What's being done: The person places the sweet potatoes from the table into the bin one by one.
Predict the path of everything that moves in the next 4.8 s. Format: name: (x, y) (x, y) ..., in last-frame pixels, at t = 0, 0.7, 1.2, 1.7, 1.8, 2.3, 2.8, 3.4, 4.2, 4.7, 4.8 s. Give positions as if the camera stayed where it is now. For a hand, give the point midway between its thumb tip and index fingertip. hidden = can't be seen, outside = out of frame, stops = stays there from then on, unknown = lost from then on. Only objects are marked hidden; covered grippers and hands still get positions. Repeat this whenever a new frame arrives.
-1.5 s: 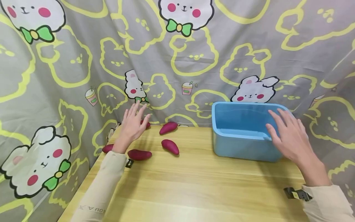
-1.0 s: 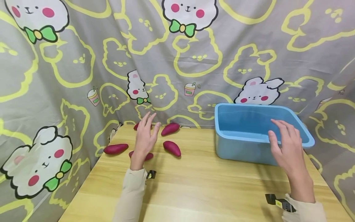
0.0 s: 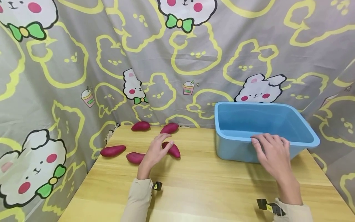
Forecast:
purple sweet potato: (173, 150) (173, 151) (174, 150) (173, 147) (173, 147) (170, 143) (168, 139) (166, 136) (166, 132) (170, 132) (173, 132)
left hand: (172, 140) (176, 150) (173, 150) (173, 148) (172, 147) (170, 142) (168, 138) (166, 135) (167, 131) (172, 132) (174, 131)

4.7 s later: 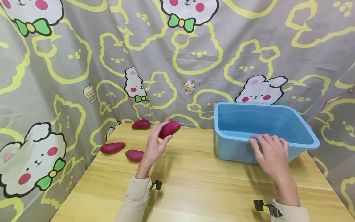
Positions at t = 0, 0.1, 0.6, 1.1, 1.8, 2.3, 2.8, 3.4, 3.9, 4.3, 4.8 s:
purple sweet potato: (169, 129) (172, 130) (177, 129) (184, 129) (192, 127) (198, 127) (208, 127) (219, 125) (229, 123) (234, 125) (234, 128)
left hand: (171, 130) (173, 129) (178, 127) (184, 126) (192, 125) (200, 124) (208, 123) (218, 122) (229, 121) (232, 122) (234, 124)

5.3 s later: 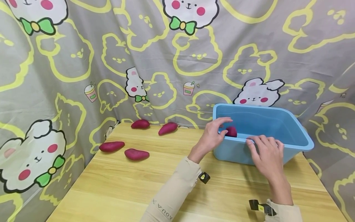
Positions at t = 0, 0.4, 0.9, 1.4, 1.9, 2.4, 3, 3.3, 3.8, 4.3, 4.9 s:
left hand: (232, 127) (227, 128) (212, 128) (194, 129) (180, 128) (169, 129) (157, 132) (151, 136) (149, 144) (146, 153) (144, 155)

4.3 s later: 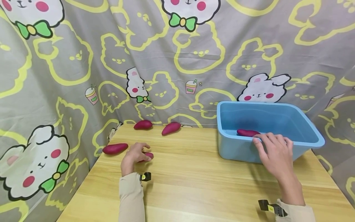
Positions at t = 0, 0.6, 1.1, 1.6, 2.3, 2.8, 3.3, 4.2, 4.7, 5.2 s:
purple sweet potato: (143, 157) (143, 153) (143, 151) (145, 148) (146, 144) (146, 139) (147, 136) (149, 131) (151, 130) (154, 126)
left hand: (150, 154) (148, 156) (148, 153) (149, 150) (150, 144) (151, 138) (152, 134) (152, 127) (151, 129) (154, 126)

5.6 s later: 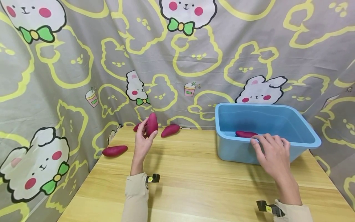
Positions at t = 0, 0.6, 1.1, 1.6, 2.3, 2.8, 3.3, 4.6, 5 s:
purple sweet potato: (151, 125) (156, 124) (162, 123) (165, 123) (169, 124) (172, 125) (176, 125) (188, 128) (192, 129)
left hand: (153, 125) (156, 125) (163, 125) (166, 125) (170, 125) (174, 126) (177, 127) (190, 130) (195, 131)

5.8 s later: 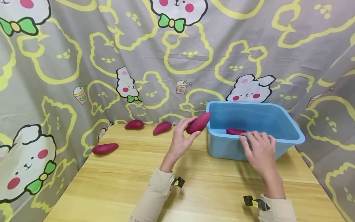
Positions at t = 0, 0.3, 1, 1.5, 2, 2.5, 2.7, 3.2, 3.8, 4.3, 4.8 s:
purple sweet potato: (198, 124) (204, 121) (221, 117) (226, 119) (229, 123) (238, 132) stops
left hand: (200, 125) (205, 121) (223, 118) (227, 119) (227, 122) (217, 118) (208, 115) (184, 115) (169, 115) (164, 121) (164, 126)

